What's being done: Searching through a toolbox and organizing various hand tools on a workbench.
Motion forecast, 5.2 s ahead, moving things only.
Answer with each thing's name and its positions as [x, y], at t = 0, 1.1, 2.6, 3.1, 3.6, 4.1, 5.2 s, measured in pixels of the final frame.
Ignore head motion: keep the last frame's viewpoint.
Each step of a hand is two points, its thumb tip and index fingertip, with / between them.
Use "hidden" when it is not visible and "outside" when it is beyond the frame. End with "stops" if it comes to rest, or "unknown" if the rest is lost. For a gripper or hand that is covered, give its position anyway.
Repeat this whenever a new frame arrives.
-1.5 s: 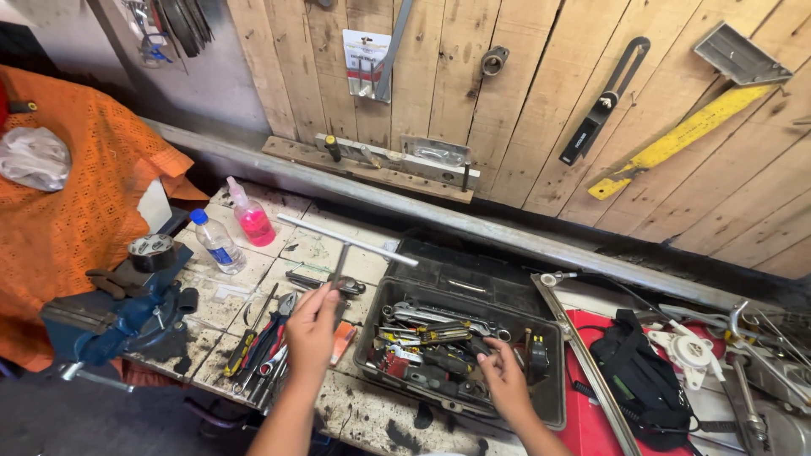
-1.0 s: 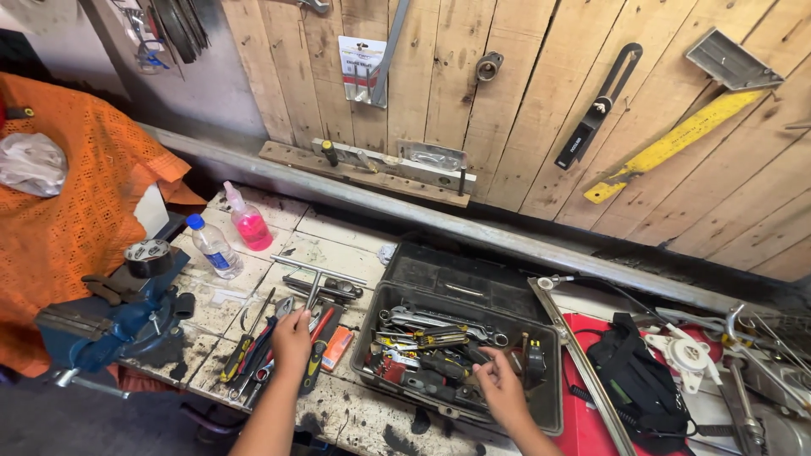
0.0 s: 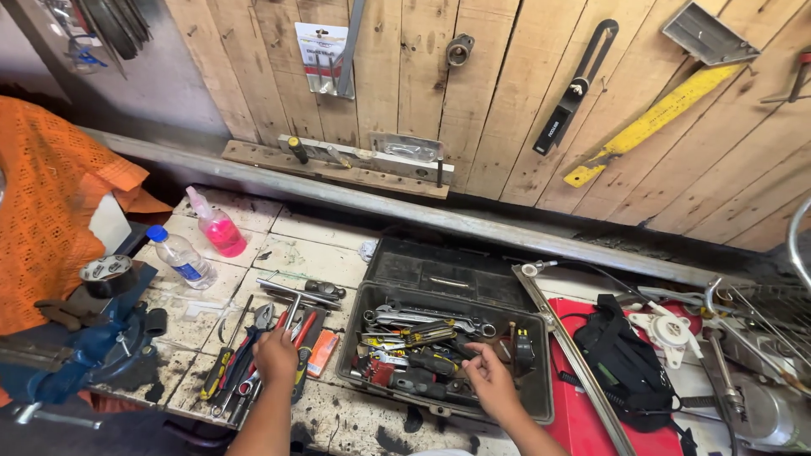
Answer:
steel T-handle socket wrench: [289, 322] [291, 332] [283, 354] stops
black and yellow folding hex key sets: [432, 334] [432, 334] [419, 348] [429, 364] [432, 374] [405, 350] [420, 349]
left hand: [287, 330]/[287, 329] [299, 348]/[295, 332] [399, 356]/[399, 336] [423, 357]/[438, 346] [429, 366]/[443, 354] [397, 345]/[415, 335] [416, 349]/[425, 329]
right hand: [464, 362]/[462, 347] [457, 354]/[458, 342] [432, 358]/[420, 349] [453, 363]/[438, 345] [452, 370]/[440, 362] [448, 388]/[443, 379] [473, 384]/[465, 373]

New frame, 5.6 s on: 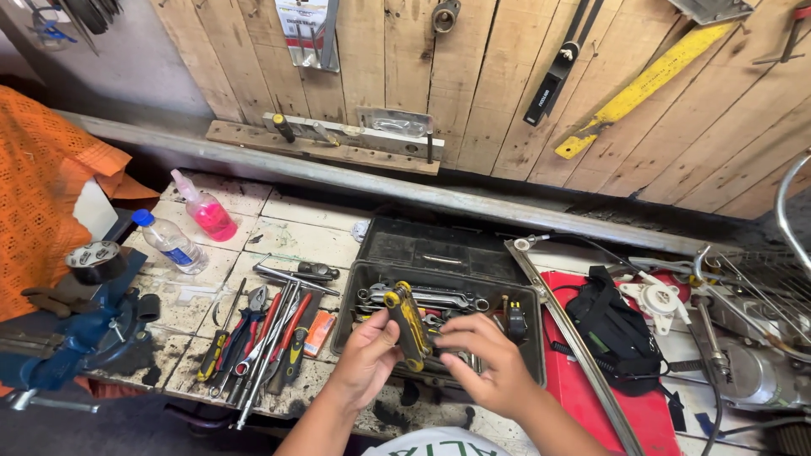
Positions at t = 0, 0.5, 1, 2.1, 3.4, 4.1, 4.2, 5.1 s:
black and yellow folding hex key sets: [407, 326] [415, 333] [430, 346] [407, 321] [439, 329] stops
left hand: [397, 323]/[415, 309] [409, 333]/[424, 321] [425, 343]/[441, 327] [397, 316]/[410, 304] [436, 342]/[427, 293] [427, 326]/[426, 310] [425, 322]/[426, 307] [439, 339]/[417, 289]
right hand: [443, 356]/[436, 343] [432, 346]/[418, 327] [438, 346]/[437, 342] [457, 365]/[463, 364] [448, 366]/[444, 334] [455, 366]/[449, 336] [457, 362]/[449, 334] [452, 369]/[444, 339]

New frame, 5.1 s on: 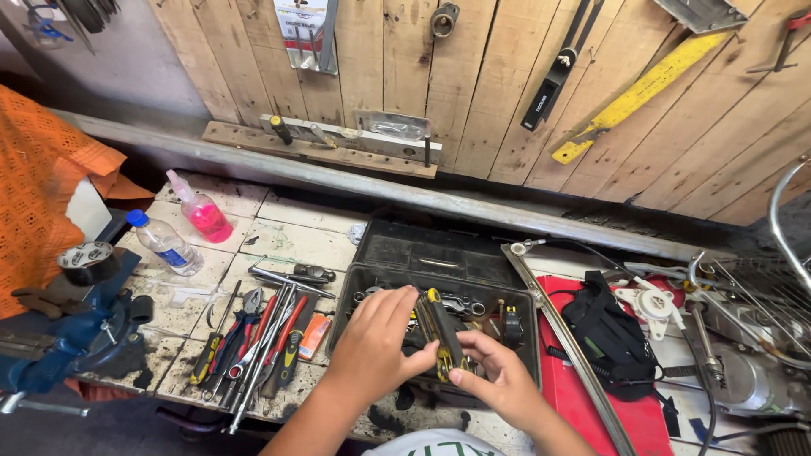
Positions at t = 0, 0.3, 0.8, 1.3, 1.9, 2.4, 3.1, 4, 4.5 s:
black and yellow folding hex key sets: [440, 333] [442, 339] [441, 319] [428, 324] [429, 322] [429, 337] [395, 319] [245, 329] [242, 323]
left hand: [436, 343]/[414, 292] [417, 343]/[412, 306] [442, 350]/[409, 280] [424, 337]/[400, 294] [423, 335]/[403, 292] [406, 353]/[404, 310] [428, 345]/[416, 316] [255, 331]/[251, 329] [245, 331]/[248, 337]
right hand: [448, 374]/[441, 343] [457, 375]/[443, 348] [453, 364]/[449, 335] [439, 369]/[436, 338] [436, 370]/[443, 357] [437, 376]/[445, 367] [414, 369]/[424, 349] [483, 371]/[484, 358] [443, 359]/[442, 346]

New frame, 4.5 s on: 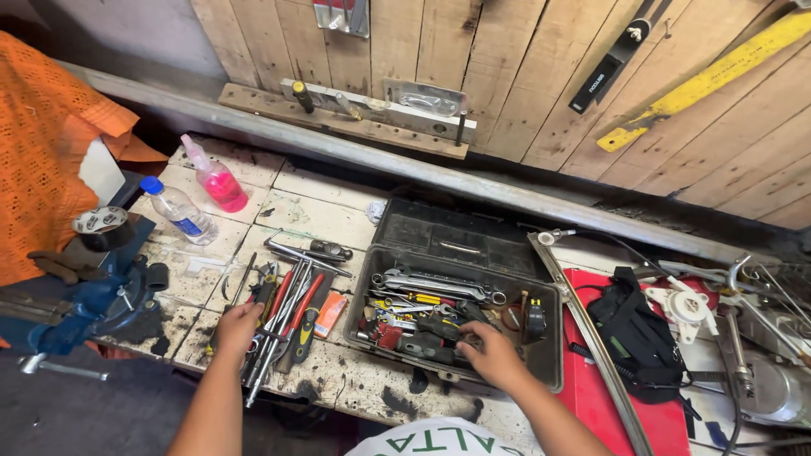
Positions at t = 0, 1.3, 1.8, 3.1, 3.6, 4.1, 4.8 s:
black-handled screwdriver: [444, 329] [442, 337] [324, 305] [268, 324] [274, 332] [274, 332] hidden
long screwdriver with dark gray handle: [426, 347] [426, 347] [426, 347] [426, 347] [432, 344] [448, 335] [292, 304]
left hand: [261, 304]/[264, 309] [451, 344]/[452, 326] [332, 306]/[337, 306] [288, 318]/[266, 309] [396, 322]/[396, 307] [450, 354]/[445, 334] [297, 313]/[285, 293]
right hand: [459, 345]/[459, 331] [467, 356]/[458, 342] [466, 360]/[458, 350] [444, 363]/[445, 346] [450, 356]/[448, 337] [455, 347]/[446, 326] [466, 343]/[461, 324]

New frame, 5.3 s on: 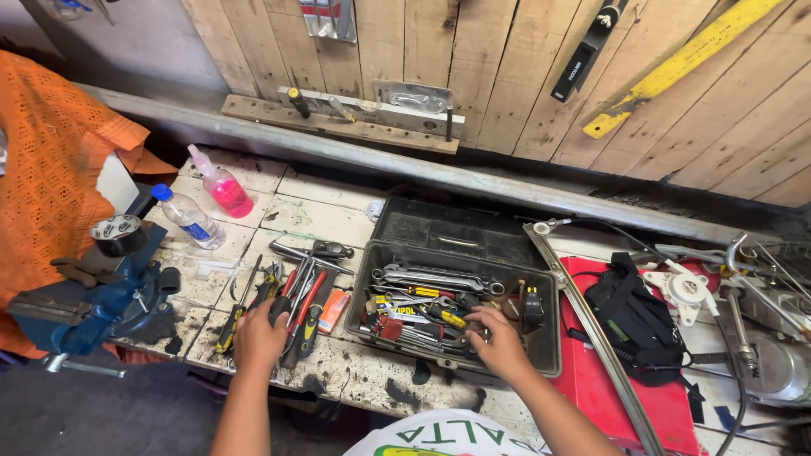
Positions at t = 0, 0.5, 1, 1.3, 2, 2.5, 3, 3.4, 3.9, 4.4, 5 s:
long screwdriver with dark gray handle: [280, 305] [271, 294] [267, 294] [254, 310] stops
silver combination wrench: hidden hidden hidden [429, 278] [429, 278] [434, 282] [424, 291] [372, 287] [301, 309] [337, 318] [342, 318]
left hand: [284, 313]/[273, 299] [275, 301]/[268, 295] [271, 300]/[254, 291] [321, 303]/[309, 286] [375, 297]/[371, 275] [376, 302]/[371, 278] [431, 308]/[435, 303] [376, 296]/[384, 304] [301, 304]/[298, 308] [337, 323]/[345, 325] [333, 342]/[339, 344]
right hand: [469, 333]/[464, 319] [468, 333]/[464, 322] [466, 331]/[462, 318] [462, 294]/[459, 278] [461, 287]/[463, 283] [470, 293]/[471, 289] [436, 313]/[429, 311] [441, 328]/[437, 313] [465, 333]/[463, 326] stops

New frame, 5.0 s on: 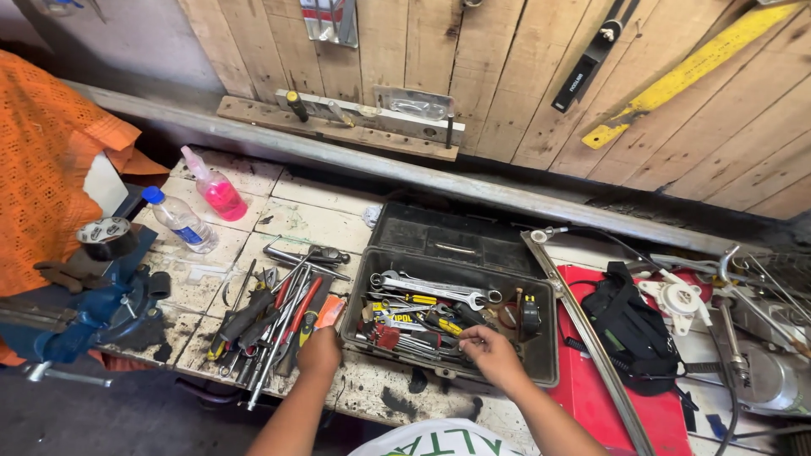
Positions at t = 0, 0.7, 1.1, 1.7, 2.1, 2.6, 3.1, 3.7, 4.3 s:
silver combination wrench: [337, 324] [338, 327] [342, 320] [335, 349] stops
silver double ring spanner: [441, 286] [441, 286] [425, 288] [417, 286] [404, 274] [309, 284] [323, 326] [329, 326] [328, 321]
left hand: [328, 348]/[334, 350] [336, 344]/[334, 323] [336, 334]/[339, 309] [424, 319]/[419, 302] [413, 306]/[419, 299] [307, 312]/[307, 301] [317, 342]/[315, 335] [316, 346]/[320, 348] [314, 343]/[323, 332]
right hand: [461, 344]/[458, 338] [457, 305]/[454, 293] [454, 309]/[456, 300] [442, 336]/[446, 327] [442, 337]/[438, 321] [459, 336]/[453, 328] [460, 339]/[453, 331] stops

